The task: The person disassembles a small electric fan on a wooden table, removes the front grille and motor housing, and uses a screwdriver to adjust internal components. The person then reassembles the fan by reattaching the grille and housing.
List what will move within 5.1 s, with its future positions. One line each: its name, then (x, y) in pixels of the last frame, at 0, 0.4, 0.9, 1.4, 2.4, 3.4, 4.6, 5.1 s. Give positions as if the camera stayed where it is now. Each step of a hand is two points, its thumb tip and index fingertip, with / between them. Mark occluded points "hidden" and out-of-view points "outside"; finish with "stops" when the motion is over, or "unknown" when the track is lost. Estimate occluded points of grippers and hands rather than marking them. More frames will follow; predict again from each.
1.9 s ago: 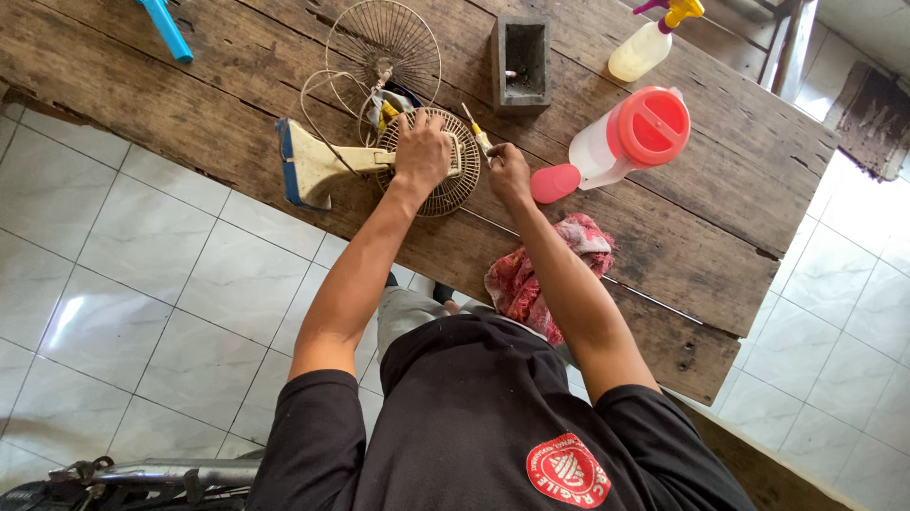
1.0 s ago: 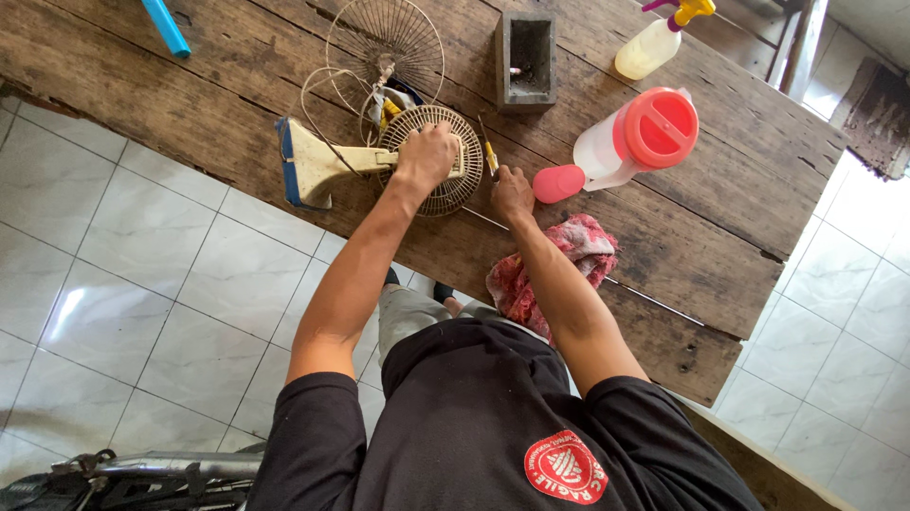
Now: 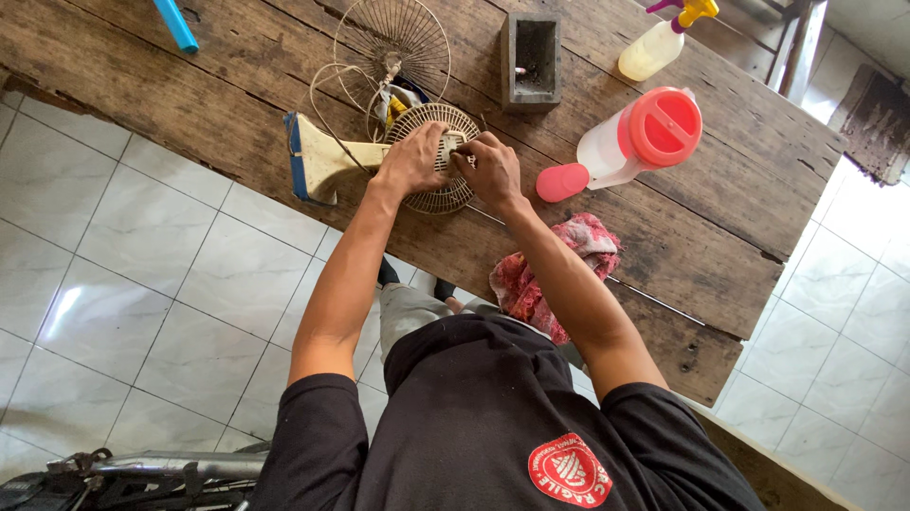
left hand: (452, 179)/(444, 122) (447, 187)/(444, 124) (448, 185)/(442, 119) (447, 183)/(437, 123) (472, 174)/(458, 113) (420, 148)/(427, 131) (456, 186)/(456, 129) (463, 175)/(441, 118)
right hand: (455, 155)/(459, 148) (454, 150)/(462, 157) (447, 148)/(455, 149) (443, 148)/(455, 147) (472, 122)/(477, 126) (466, 120)/(469, 127) (454, 123)/(449, 129) (456, 133)/(451, 135)

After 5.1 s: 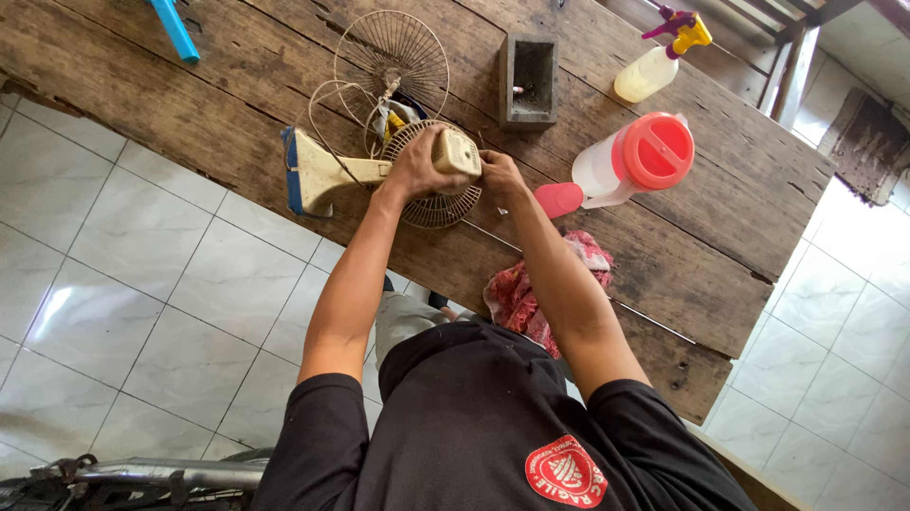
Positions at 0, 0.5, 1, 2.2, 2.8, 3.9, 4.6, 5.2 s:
cream desk fan with blue base: (398, 173) (401, 173) (414, 166) (423, 165) (427, 168) (426, 167) (417, 161) (410, 160)
left hand: (466, 184)/(445, 128) (474, 176)/(452, 125) (452, 165)/(457, 121) (470, 171)/(481, 149) (477, 188)/(477, 154) (475, 194)/(477, 146) (460, 179)/(463, 135) (459, 188)/(466, 133)
right hand: (460, 143)/(455, 145) (483, 128)/(473, 136) (506, 135)/(493, 133) (520, 123)/(510, 151) (494, 124)/(477, 153) (485, 132)/(480, 164) (481, 147)/(477, 143) (467, 155)/(469, 149)

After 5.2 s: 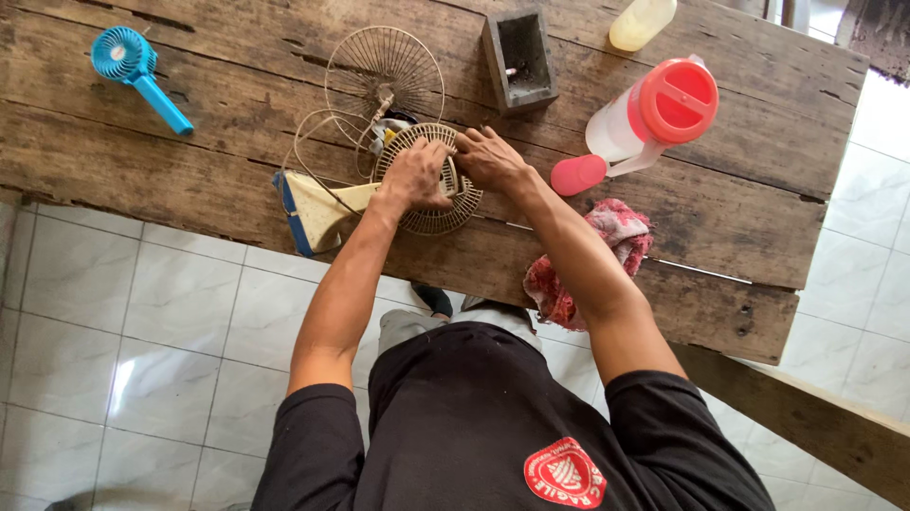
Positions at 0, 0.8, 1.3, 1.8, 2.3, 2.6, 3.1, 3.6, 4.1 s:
cream plastic motor housing cover: (435, 175) (439, 173) (442, 169) (437, 168) (453, 165) (457, 157) (463, 172) (460, 167) (454, 140)
left hand: (452, 202)/(447, 148) (456, 197)/(445, 145) (460, 190)/(444, 138) (423, 202)/(413, 129) (415, 195)/(409, 158) (438, 197)/(421, 133) (460, 198)/(450, 139) (452, 199)/(448, 139) (463, 143)/(436, 129)
right hand: (451, 170)/(452, 163) (459, 167)/(458, 163) (461, 157)/(460, 156) (445, 209)/(439, 129) (470, 196)/(464, 132) (458, 191)/(466, 120) (476, 193)/(468, 133) (471, 177)/(457, 155) (459, 153)/(468, 113)

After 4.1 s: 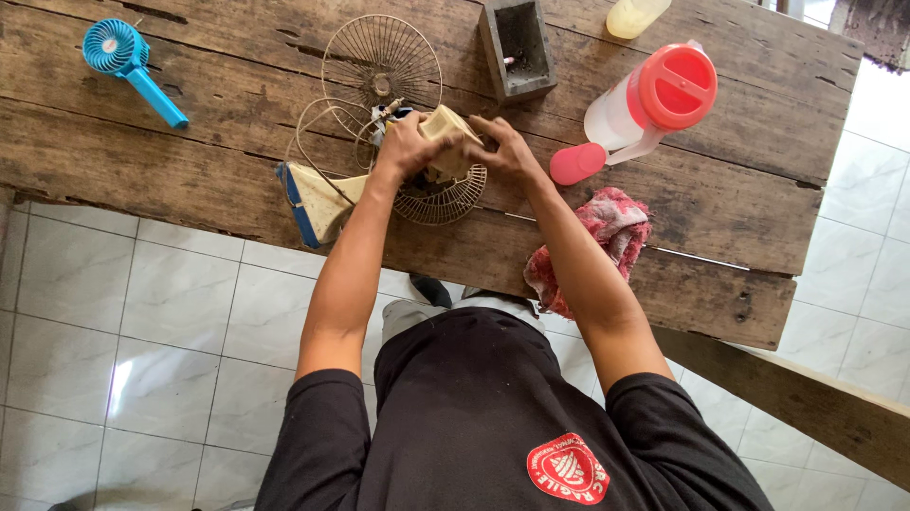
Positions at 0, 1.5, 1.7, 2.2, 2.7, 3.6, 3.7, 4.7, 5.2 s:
cream desk fan with blue base: (405, 179) (420, 162) (422, 158) (425, 158) (425, 159) (425, 159) (426, 160) (416, 155) (420, 150)
cream plastic motor housing cover: (449, 135) (434, 99) (433, 94) (444, 106) (446, 115) (443, 110) (444, 108) (410, 84) (409, 88)
left hand: (458, 138)/(431, 124) (418, 86)/(409, 89) (414, 82)/(408, 86) (424, 96)/(412, 94) (458, 140)/(413, 116) (453, 138)/(397, 114) (451, 139)/(399, 115) (429, 153)/(387, 105) (423, 145)/(404, 120)
right hand: (454, 147)/(462, 107) (482, 128)/(481, 119) (471, 139)/(486, 138) (480, 146)/(478, 139) (488, 177)/(490, 171) (469, 136)/(496, 120) (462, 133)/(496, 118) (479, 123)/(483, 121) (486, 119)/(495, 106)

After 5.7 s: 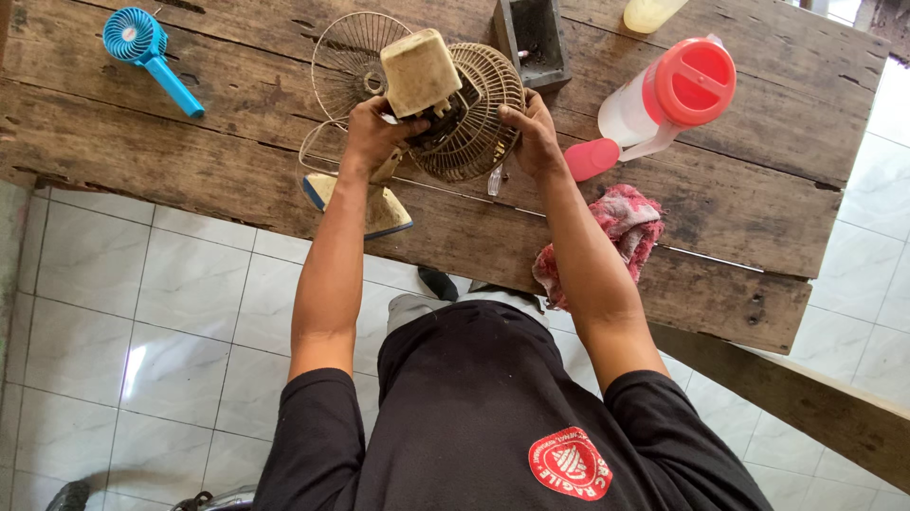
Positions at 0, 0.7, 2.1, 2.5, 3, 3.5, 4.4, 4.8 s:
cream desk fan with blue base: (431, 133) (433, 131) (442, 122) (435, 121) (425, 122) (426, 122) (430, 113) (435, 116)
cream plastic motor housing cover: (419, 72) (419, 69) (398, 77) (385, 84) (374, 82) (373, 79) (368, 64) (376, 65)
left hand: (424, 126)/(412, 102) (425, 122)/(415, 102) (419, 126)/(410, 106) (411, 123)/(398, 109) (393, 116)/(370, 91) (397, 116)/(388, 98) (401, 120)/(367, 82) (403, 113)/(373, 79)
right hand: (500, 101)/(511, 80) (503, 93)/(514, 75) (530, 74)/(511, 69) (520, 89)/(500, 74) (501, 113)/(479, 86) (502, 98)/(483, 79) (511, 53)/(487, 61) (528, 67)/(495, 66)

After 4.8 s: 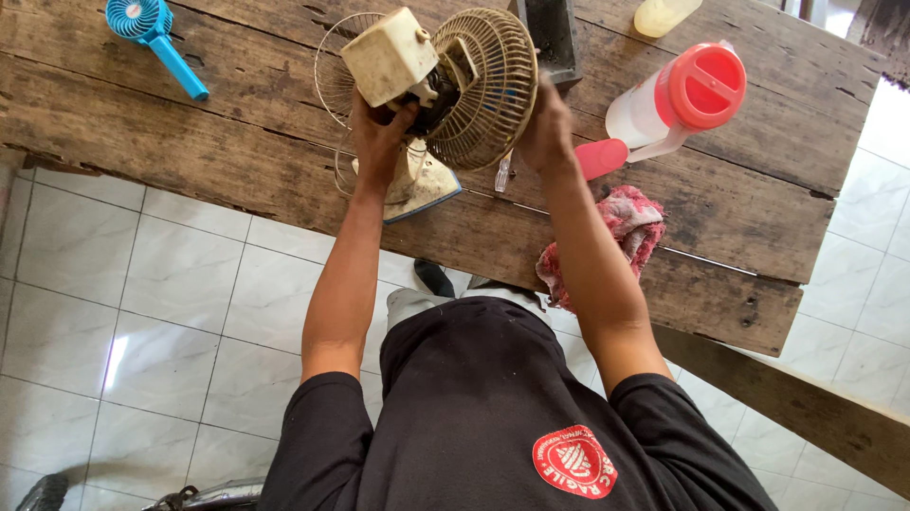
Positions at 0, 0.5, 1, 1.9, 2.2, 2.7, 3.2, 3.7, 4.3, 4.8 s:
cream desk fan with blue base: (446, 111) (446, 111) (447, 111) (425, 117) (419, 122) (422, 128) (427, 129) (428, 131) (425, 132) (435, 135)
cream plastic motor housing cover: (390, 57) (388, 56) (392, 51) (369, 51) (364, 59) (370, 66) (375, 70) (377, 73) (373, 74) (385, 81)
left hand: (415, 106)/(386, 71) (391, 94)/(380, 68) (394, 89)/(384, 67) (387, 96)/(330, 53) (401, 100)/(328, 70) (408, 104)/(322, 79) (418, 109)/(331, 70) (418, 110)/(352, 70) (412, 105)/(335, 75) (419, 114)/(349, 85)
right hand: (543, 67)/(510, 63) (456, 117)/(451, 95) (478, 96)/(469, 92) (451, 125)/(452, 102) (445, 131)/(450, 107) (452, 138)/(451, 119) (476, 115)/(450, 119) (454, 129)/(444, 128) (458, 136)/(453, 126) (499, 121)/(488, 120)

